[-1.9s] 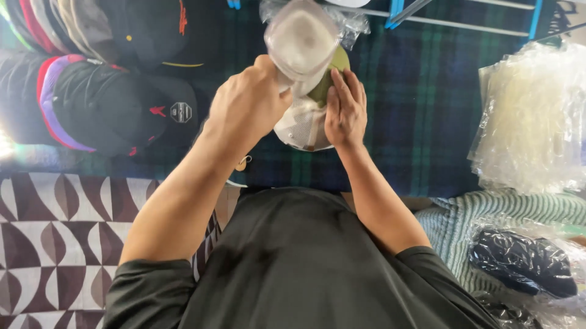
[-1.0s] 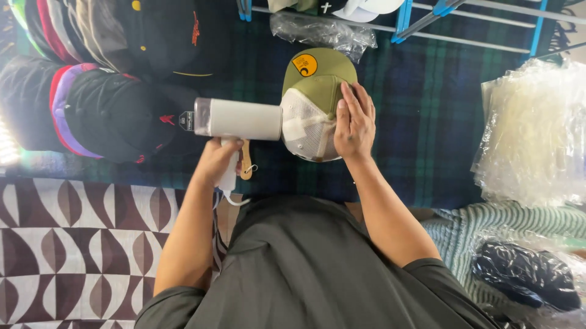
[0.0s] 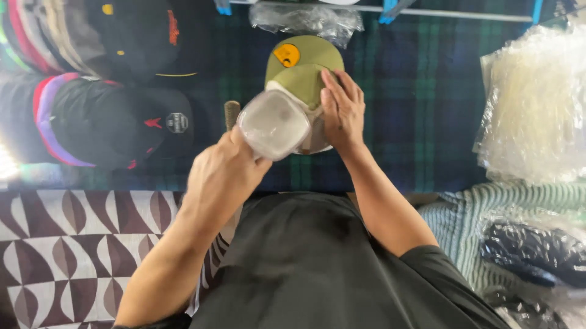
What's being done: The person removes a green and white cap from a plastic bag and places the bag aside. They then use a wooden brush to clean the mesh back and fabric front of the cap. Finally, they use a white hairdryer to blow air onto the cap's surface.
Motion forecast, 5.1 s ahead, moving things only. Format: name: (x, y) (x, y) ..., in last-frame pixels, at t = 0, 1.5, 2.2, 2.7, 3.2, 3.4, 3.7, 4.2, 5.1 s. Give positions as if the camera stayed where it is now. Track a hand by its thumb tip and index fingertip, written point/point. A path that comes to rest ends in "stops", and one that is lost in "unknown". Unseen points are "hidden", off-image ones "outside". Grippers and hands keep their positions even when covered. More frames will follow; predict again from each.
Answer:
white handheld dryer/steamer: (275, 125) (240, 160) (226, 163) (208, 157) (218, 148) (220, 152) (264, 142) (294, 144) (287, 152)
left hand: (264, 151)/(243, 138) (252, 176)/(245, 166) (240, 176)/(221, 156) (232, 164)/(244, 185) (244, 156)/(245, 157) (243, 158)/(247, 168) (257, 174)/(244, 142) (275, 167)/(258, 165) (267, 173)/(256, 168)
right hand: (326, 90)/(323, 72) (284, 84)/(287, 62) (288, 77)/(289, 61) (329, 126)/(339, 134) (296, 154)/(295, 162) (295, 160)/(298, 172) (319, 75)/(319, 54) (300, 77)/(296, 63) (300, 77)/(296, 62)

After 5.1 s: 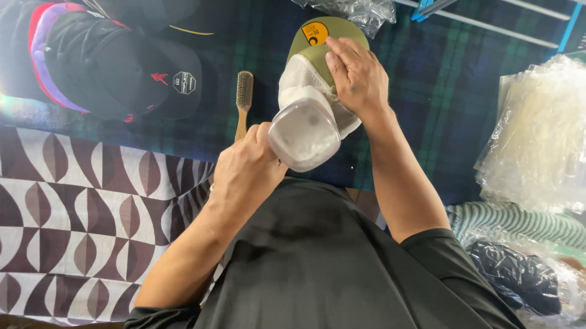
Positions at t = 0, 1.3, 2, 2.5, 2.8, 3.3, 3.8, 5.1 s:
white handheld dryer/steamer: (303, 131) (320, 113) (242, 125) (262, 107) (281, 59) (233, 88) (336, 136) (336, 179)
left hand: (278, 150)/(268, 141) (295, 133)/(274, 132) (255, 144)/(246, 125) (255, 139)/(249, 117) (270, 97)/(252, 83) (237, 114)/(234, 113) (321, 193)/(323, 167) (318, 41)/(335, 42)
right hand: (331, 54)/(329, 38) (331, 54)/(329, 38) (331, 55)/(328, 38) (331, 53)/(329, 37) (331, 53)/(329, 40) (335, 48)/(329, 35) (298, 182)/(305, 139) (340, 194)/(357, 181)

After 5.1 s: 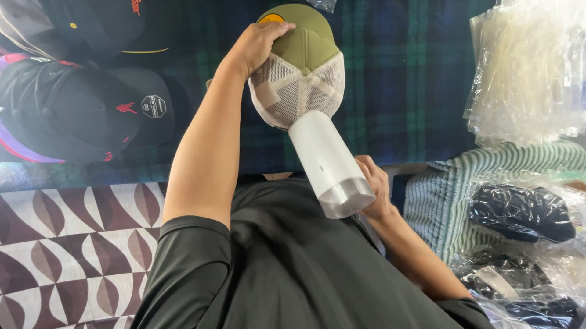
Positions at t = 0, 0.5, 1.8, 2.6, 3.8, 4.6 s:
white handheld dryer/steamer: (330, 164) (353, 112) (396, 117) (376, 82) (383, 151) (377, 151)
green and white mesh cap: (297, 69) (300, 65) (301, 57) (301, 61) (297, 75) (297, 73)
left hand: (276, 30)/(293, 26) (258, 62)/(257, 45) (245, 70)/(255, 57) (246, 77)/(256, 66) (252, 65)/(254, 70) (252, 62)/(255, 64)
right hand: (338, 178)/(350, 162) (355, 138)/(375, 126) (386, 136)/(382, 146) (381, 95)/(373, 103) (372, 171)/(396, 155) (362, 172)/(363, 170)

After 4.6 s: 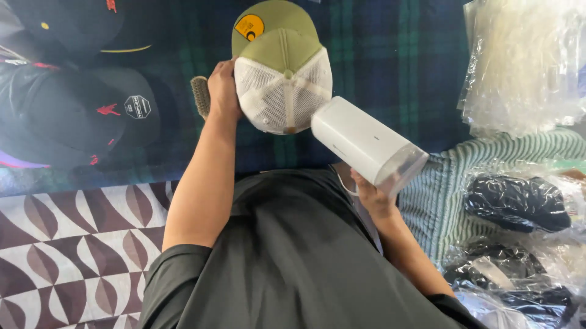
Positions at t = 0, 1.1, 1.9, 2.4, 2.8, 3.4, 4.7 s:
white handheld dryer/steamer: (366, 146) (378, 33) (369, 80) (390, 61) outside outside outside
right hand: (352, 168)/(353, 166) (383, 50)/(376, 62) (376, 96)/(366, 105) (387, 82)/(387, 98) (320, 36)/(346, 26) outside/(363, 5) (375, 6)/(386, 30)

